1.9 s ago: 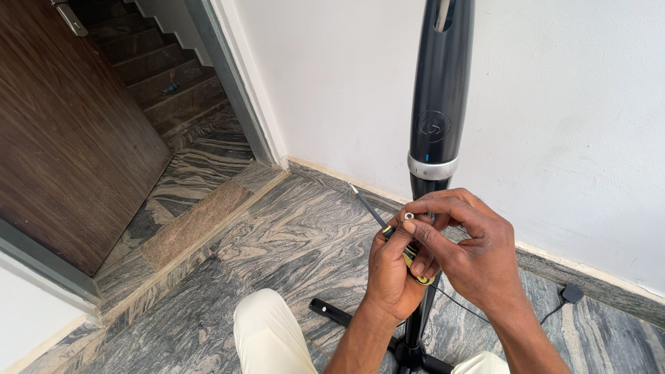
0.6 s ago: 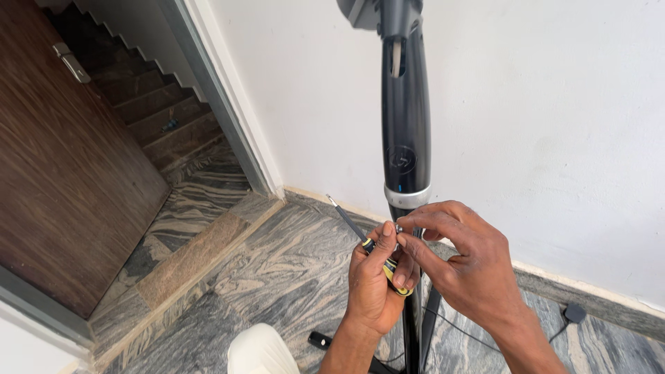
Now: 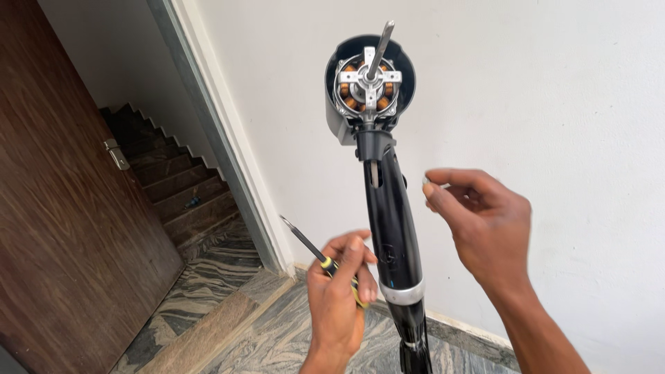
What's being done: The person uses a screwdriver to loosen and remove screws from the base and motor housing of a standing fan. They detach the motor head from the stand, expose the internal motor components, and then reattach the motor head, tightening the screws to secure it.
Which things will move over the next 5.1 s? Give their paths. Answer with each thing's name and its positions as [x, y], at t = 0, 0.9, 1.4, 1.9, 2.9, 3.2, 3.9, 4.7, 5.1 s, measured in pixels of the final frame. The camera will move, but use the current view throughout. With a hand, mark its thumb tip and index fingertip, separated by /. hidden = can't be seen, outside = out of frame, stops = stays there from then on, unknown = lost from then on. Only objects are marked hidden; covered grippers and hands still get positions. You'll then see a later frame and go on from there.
yellow and black screwdriver: [326, 263] [327, 200] [330, 202] [323, 199] [314, 195] [323, 171] [355, 168] [326, 162] [317, 170]
black standing fan: [395, 244] [393, 249] [379, 258] [358, 255] [350, 237] [372, 232] [397, 234] [348, 237] [350, 241]
small metal nut: [425, 182] [396, 165] hidden hidden hidden hidden hidden hidden hidden
left hand: [354, 241]/[369, 237] [361, 183]/[367, 173] [364, 188]/[366, 175] [353, 184]/[359, 175] [308, 203]/[322, 190] [319, 179]/[328, 168] [348, 174]/[361, 166] [319, 158]/[325, 172] [315, 177]/[317, 172]
right hand: [429, 192]/[430, 179] [402, 177]/[401, 161] [390, 189]/[394, 168] [365, 195]/[388, 165] [359, 196]/[400, 170] [382, 192]/[419, 168] [406, 200]/[442, 178] [358, 196]/[408, 174] [365, 200]/[404, 179]

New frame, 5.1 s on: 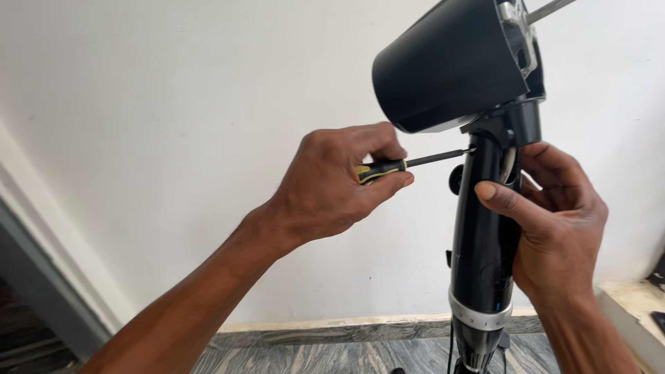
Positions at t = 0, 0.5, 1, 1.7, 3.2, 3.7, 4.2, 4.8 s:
yellow and black screwdriver: [403, 164] [422, 172] [404, 167] [417, 162] [408, 174] [411, 171] [410, 166] [410, 163]
black standing fan: [484, 249] [497, 260] stops
left hand: [413, 174]/[395, 167] [416, 177]/[394, 197] [401, 173]/[390, 189] [416, 175]/[393, 180] [413, 176]/[394, 177] [422, 189]/[398, 172] [417, 184]/[392, 178] [415, 178]/[388, 185]
right hand: [486, 186]/[520, 145] [495, 194]/[529, 151] stops

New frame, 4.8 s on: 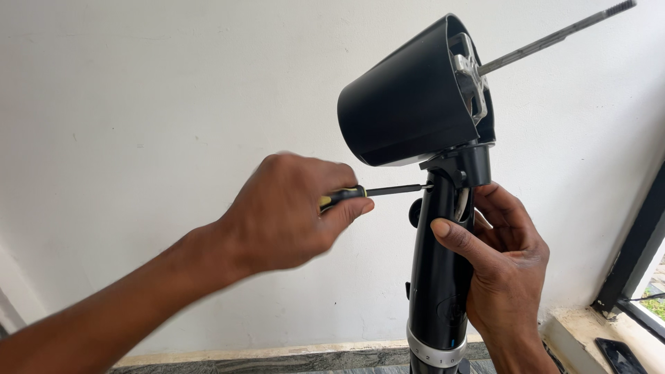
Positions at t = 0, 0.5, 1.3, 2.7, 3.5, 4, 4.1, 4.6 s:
yellow and black screwdriver: [365, 192] [379, 195] [366, 189] [360, 201] [363, 198] [374, 199] [359, 198] [370, 195]
left hand: [369, 206]/[345, 212] [372, 198]/[352, 217] [370, 202]/[351, 184] [374, 196]/[353, 220] [363, 205]/[352, 213] [372, 207]/[349, 236] [367, 213]/[338, 224] [368, 202]/[353, 218]

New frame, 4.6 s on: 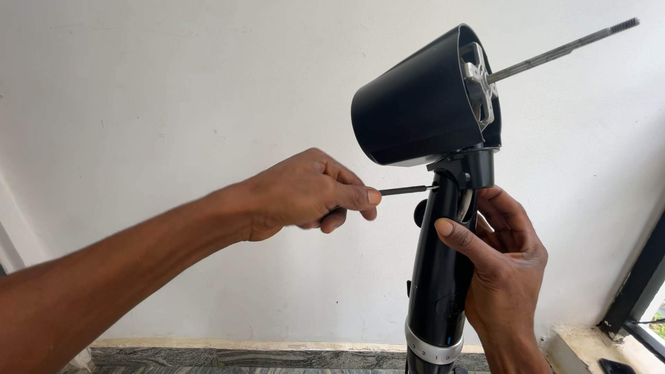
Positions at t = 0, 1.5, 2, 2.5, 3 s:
yellow and black screwdriver: [380, 193] [368, 200] [348, 208] [364, 235] [328, 272]
black standing fan: [439, 285] [418, 261] [439, 218] [476, 204] [481, 189]
left hand: [378, 199]/[362, 214] [356, 206]/[352, 198] [365, 218]/[360, 211] [396, 240]/[373, 249] [364, 278]/[348, 292]
right hand: [442, 226]/[475, 189] [416, 220]/[440, 188] [423, 224]/[437, 204] [462, 208]/[461, 187] [493, 202]/[482, 185]

